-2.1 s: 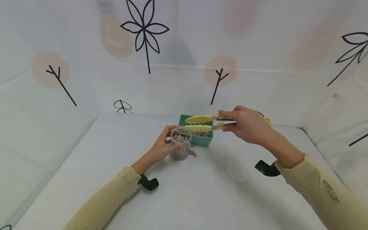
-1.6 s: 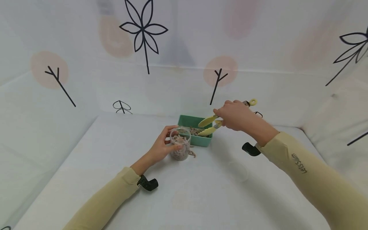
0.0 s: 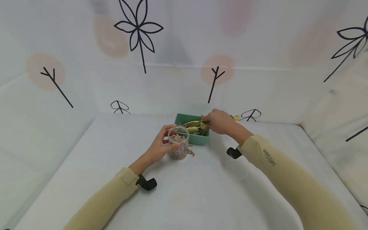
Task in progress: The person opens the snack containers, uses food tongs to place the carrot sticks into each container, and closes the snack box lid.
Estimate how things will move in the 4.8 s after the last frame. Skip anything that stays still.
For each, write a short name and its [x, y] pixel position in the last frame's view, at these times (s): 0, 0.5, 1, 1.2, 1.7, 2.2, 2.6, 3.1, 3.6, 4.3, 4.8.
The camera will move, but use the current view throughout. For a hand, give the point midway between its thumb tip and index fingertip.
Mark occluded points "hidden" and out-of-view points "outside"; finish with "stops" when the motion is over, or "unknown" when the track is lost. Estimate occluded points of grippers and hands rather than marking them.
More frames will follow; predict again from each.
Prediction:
yellow food tongs: [207, 125] [207, 125] [210, 116] [211, 112] [205, 113] [205, 127] [206, 127] [209, 126] [210, 126] [216, 127] [251, 138]
bunch of brownish snack sticks: hidden [191, 126] [190, 116] [189, 111] [175, 113] [175, 129] [178, 129] [178, 135] hidden hidden hidden
right hand: [209, 124] [212, 123] [217, 114] [218, 110] [212, 111] [211, 125] [212, 125] [216, 124] [217, 126] [224, 126] [258, 137]

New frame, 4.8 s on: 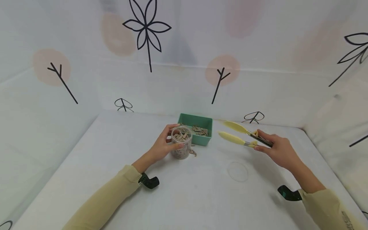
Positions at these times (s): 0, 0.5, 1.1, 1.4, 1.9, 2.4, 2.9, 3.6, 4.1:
yellow food tongs: [255, 140] [266, 150] [265, 153] stops
clear round lid: [237, 171] [237, 171] [237, 171] [237, 171] [237, 171] [238, 170] [239, 170] [235, 165] [226, 160]
left hand: [186, 135] [186, 135] [186, 135] [186, 135] [186, 135] [186, 135] [185, 136] [187, 142] [189, 146]
right hand: [262, 139] [274, 150] [274, 152] [277, 151] [254, 160] [243, 170] [242, 172] [241, 162] [230, 156]

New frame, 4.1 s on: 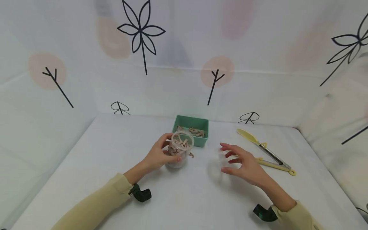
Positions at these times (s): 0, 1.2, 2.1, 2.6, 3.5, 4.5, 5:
clear plastic snack jar: [180, 150] [184, 160] [186, 163] [186, 161] [184, 163] stops
clear round lid: [221, 160] [199, 157] [199, 159] [199, 157] [196, 160] [199, 159] [199, 156]
left hand: [185, 147] [195, 162] stops
right hand: [226, 156] [203, 157] [203, 160] [201, 155] [201, 162] [204, 161] [202, 157]

